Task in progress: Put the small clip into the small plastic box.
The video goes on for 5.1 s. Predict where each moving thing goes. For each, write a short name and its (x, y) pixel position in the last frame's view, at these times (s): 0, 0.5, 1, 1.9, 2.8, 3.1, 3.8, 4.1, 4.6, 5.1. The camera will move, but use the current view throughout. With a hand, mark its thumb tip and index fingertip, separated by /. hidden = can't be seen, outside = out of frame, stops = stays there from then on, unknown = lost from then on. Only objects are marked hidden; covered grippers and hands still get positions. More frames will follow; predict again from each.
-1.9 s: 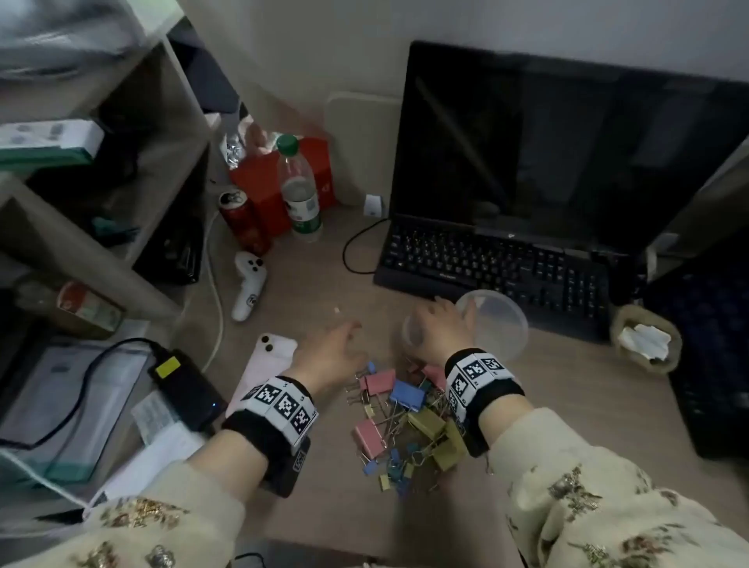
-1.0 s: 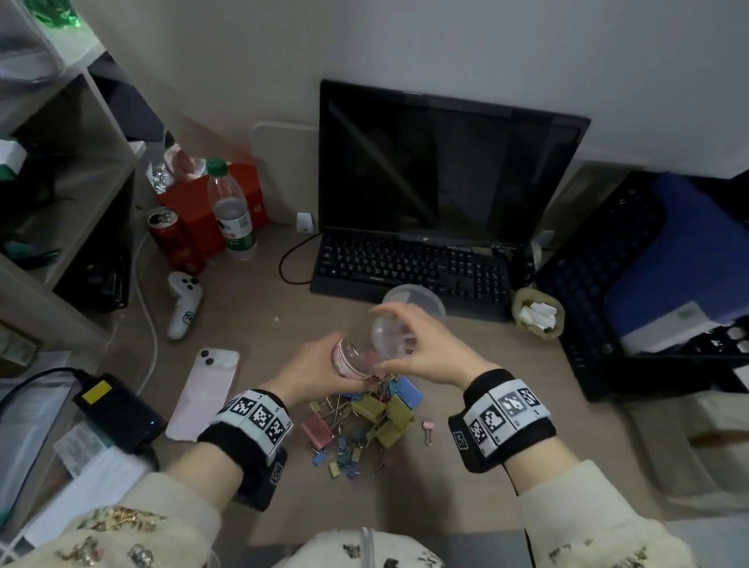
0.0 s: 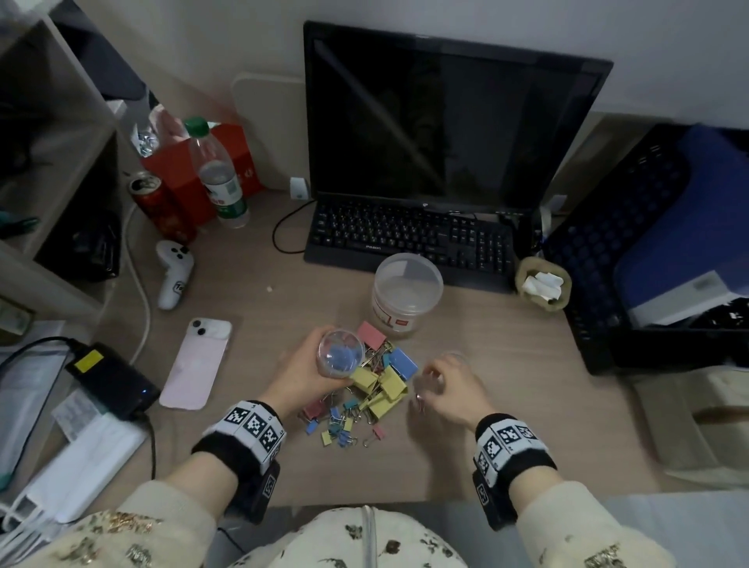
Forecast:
small clear plastic box: (339, 354) (336, 365) (339, 362) (315, 356) (304, 361) (305, 361) (311, 359) (313, 362) (326, 363) (329, 364)
left hand: (359, 385)/(343, 331) (349, 399)/(338, 346) (358, 394)/(345, 343) (338, 385)/(316, 337) (323, 387)/(302, 342) (324, 390)/(304, 340) (328, 389)/(309, 339) (328, 389)/(308, 341) (340, 392)/(324, 341) (341, 391)/(326, 341)
right hand: (421, 392)/(424, 377) (421, 413)/(426, 407) (356, 351)/(347, 342) (378, 426)/(361, 416) (357, 422)/(338, 399) (360, 405)/(342, 395) (346, 359)/(342, 351) (378, 410)/(395, 410) (377, 423)/(382, 404) (375, 395)/(375, 389)

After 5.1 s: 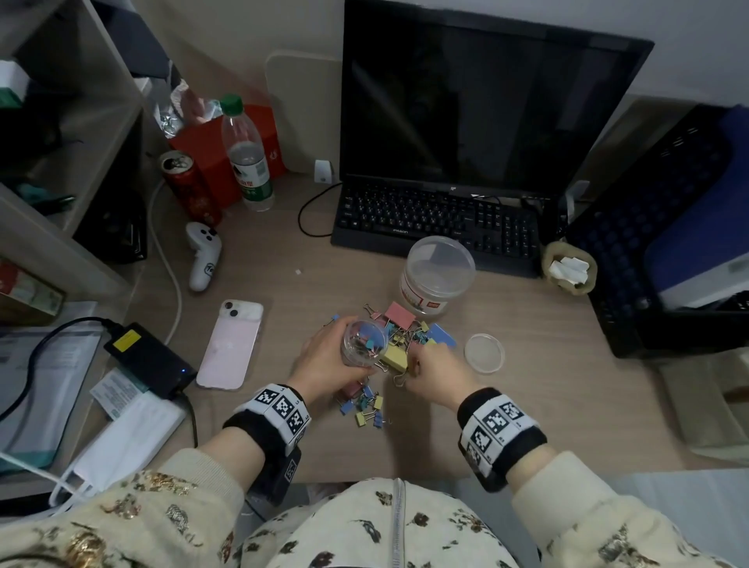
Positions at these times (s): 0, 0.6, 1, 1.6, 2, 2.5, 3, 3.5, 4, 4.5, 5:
small clear plastic box: (364, 344) (341, 332) (339, 337) (357, 336) (367, 337) (342, 341) (343, 340) (352, 343) (339, 341) (340, 351) (347, 351)
left hand: (378, 371)/(360, 323) (366, 354)/(337, 311) (364, 364)/(340, 318) (376, 363)/(353, 317) (386, 365)/(368, 317) (365, 367)/(340, 324) (362, 368)/(340, 320) (370, 371)/(355, 325) (362, 370)/(338, 324) (363, 377)/(341, 330) (366, 381)/(356, 324)
right hand: (413, 374)/(411, 369) (386, 402)/(368, 381) (386, 406)/(367, 383) (395, 334)/(401, 334) (376, 324)/(373, 304) (382, 404)/(384, 372) (390, 387)/(378, 379) (386, 331)/(377, 325) (394, 375)/(379, 373) (405, 416)/(398, 408) (361, 331)/(362, 310)

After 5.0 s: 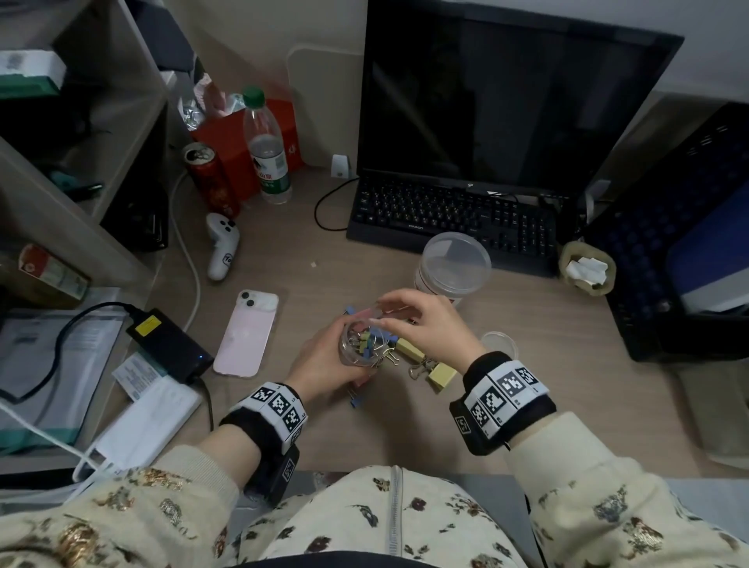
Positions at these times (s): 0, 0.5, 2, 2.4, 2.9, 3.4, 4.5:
small clear plastic box: (362, 343) (328, 330) (344, 332) (335, 333) (332, 331) (329, 330) (330, 319)
small blue binder clip: (355, 401) (355, 397) (397, 380) hidden hidden hidden hidden
large pink binder clip: (359, 377) (359, 377) (382, 365) (371, 370) stops
left hand: (379, 373)/(371, 316) (354, 355)/(331, 314) (362, 361)/(347, 316) (358, 358)/(336, 318) (354, 356)/(331, 314) (350, 356)/(327, 313) (351, 346)/(331, 303)
right hand: (376, 323)/(377, 303) (362, 398)/(354, 394) (393, 388)/(404, 361) (398, 387)/(402, 381) (388, 385)/(395, 369) (383, 390)/(392, 365) (386, 309)/(381, 296)

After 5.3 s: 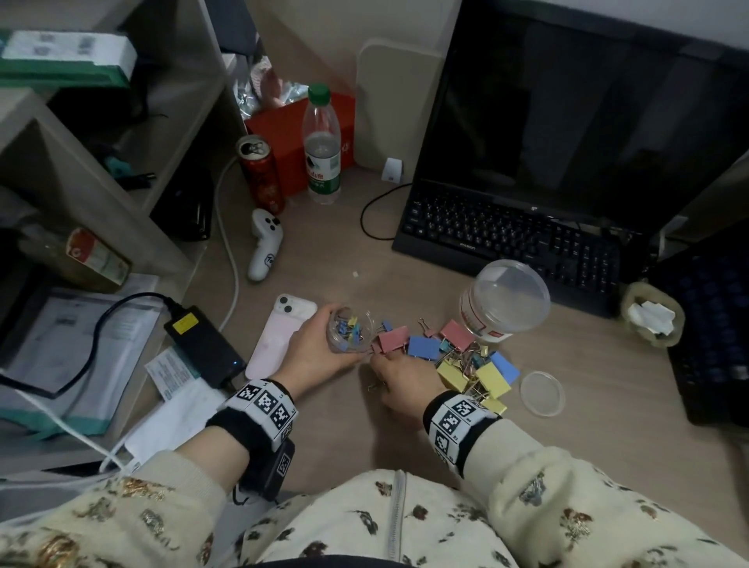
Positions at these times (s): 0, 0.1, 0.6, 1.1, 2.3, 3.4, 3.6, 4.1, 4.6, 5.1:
small clear plastic box: (350, 330) (349, 331) (350, 333) (348, 344) (354, 352) (348, 353) (351, 351) (359, 342) (346, 321) (348, 320)
large pink binder clip: (393, 340) (393, 340) (393, 340) (393, 340) (393, 340) (393, 340) (393, 340) (393, 340) (389, 348) (395, 366)
left hand: (370, 355)/(348, 311) (367, 356)/(346, 312) (365, 360)/(346, 314) (364, 370)/(343, 325) (371, 381)/(348, 333) (366, 383)/(343, 332) (367, 381)/(346, 330) (375, 372)/(354, 325) (369, 346)/(344, 305) (372, 344)/(347, 303)
right hand: (388, 383)/(379, 365) (390, 383)/(382, 367) (402, 385)/(400, 362) (400, 391)/(389, 375) (398, 346)/(398, 335) (402, 406)/(394, 395) (403, 388)/(399, 377) (397, 343)/(384, 325) (382, 357)/(397, 326) (385, 370)/(394, 342)

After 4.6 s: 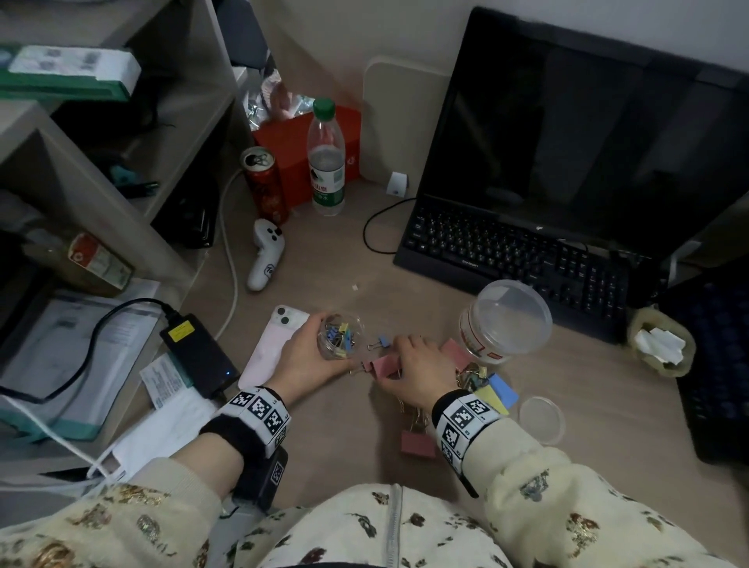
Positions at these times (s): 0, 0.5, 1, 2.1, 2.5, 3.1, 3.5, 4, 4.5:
small clear plastic box: (342, 336) (343, 336) (341, 329) (344, 330) (351, 334) (400, 349) (402, 368) (395, 347) (390, 343)
large pink binder clip: (385, 365) (390, 384) (387, 401) stops
large yellow binder clip: (450, 396) (450, 396) (450, 396) (450, 396) (450, 396) (450, 396) (447, 396) (418, 391) (387, 398)
left hand: (363, 363)/(341, 319) (366, 361)/(344, 317) (357, 354)/(339, 311) (358, 357)/(339, 310) (361, 362)/(344, 314) (431, 385)/(397, 328) (427, 401)/(400, 347) (412, 376)/(389, 329) (407, 374)/(384, 326)
right hand: (377, 374)/(394, 342) (379, 388)/(390, 359) (370, 381)/(361, 357) (385, 352)/(379, 332) (399, 353)/(398, 340) (465, 363)/(456, 352) (460, 418)/(461, 381) (430, 408)/(432, 388) (455, 394)/(447, 363)

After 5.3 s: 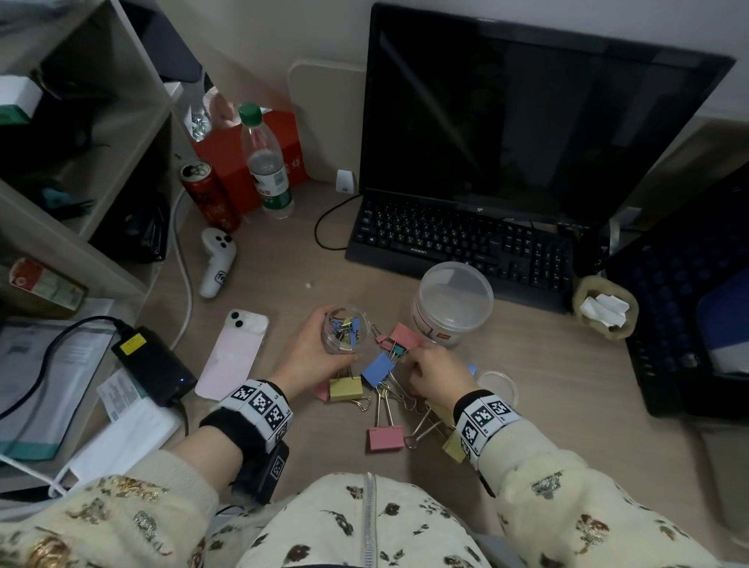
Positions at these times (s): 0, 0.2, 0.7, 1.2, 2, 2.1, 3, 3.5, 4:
small clear plastic box: (345, 330) (353, 332) (363, 337) (356, 339) (358, 339) (358, 340) (343, 359) stops
left hand: (361, 360)/(342, 314) (368, 363)/(349, 313) (384, 368)/(361, 318) (375, 369)/(353, 318) (375, 373)/(355, 322) (376, 374)/(355, 324) (362, 391)/(340, 337) (356, 391)/(337, 335) (354, 392)/(335, 338)
right hand: (415, 368)/(408, 362) (417, 353)/(408, 351) (415, 337)/(405, 320) (407, 389)/(404, 362) (415, 357)/(410, 356) (407, 345)/(404, 339) (384, 424)/(390, 411) (383, 396)/(377, 378) (395, 403)/(396, 406)

